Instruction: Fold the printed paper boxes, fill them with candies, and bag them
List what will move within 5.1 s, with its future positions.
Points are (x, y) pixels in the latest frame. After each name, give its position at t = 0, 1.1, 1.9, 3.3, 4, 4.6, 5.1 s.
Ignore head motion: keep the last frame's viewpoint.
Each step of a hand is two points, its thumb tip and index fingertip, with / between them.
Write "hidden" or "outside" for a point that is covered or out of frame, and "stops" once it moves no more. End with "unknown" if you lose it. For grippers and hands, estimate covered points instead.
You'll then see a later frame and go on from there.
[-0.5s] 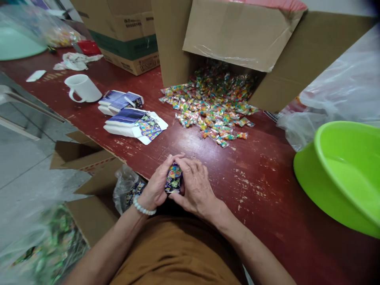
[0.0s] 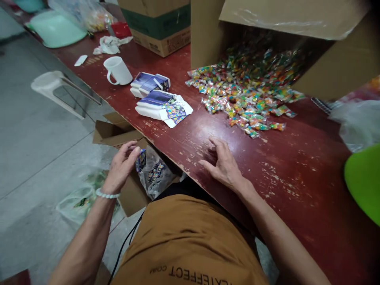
purple printed paper box: (176, 110) (182, 112) (203, 171) (210, 173) (215, 154) (213, 143) (206, 137)
wrapped colorful candy: hidden hidden hidden hidden hidden (255, 130) (232, 141)
left hand: (142, 145)/(141, 140) (185, 130)/(174, 114) (217, 188)/(216, 184) (218, 141)/(222, 147) (216, 127)/(221, 152) (220, 142)/(209, 134) (209, 141)/(196, 137)
right hand: (200, 160)/(207, 137) (209, 147)/(213, 135) (209, 167)/(210, 142) (224, 150)/(217, 153) (222, 142)/(217, 144) (253, 130)/(258, 130) (242, 142)/(238, 142)

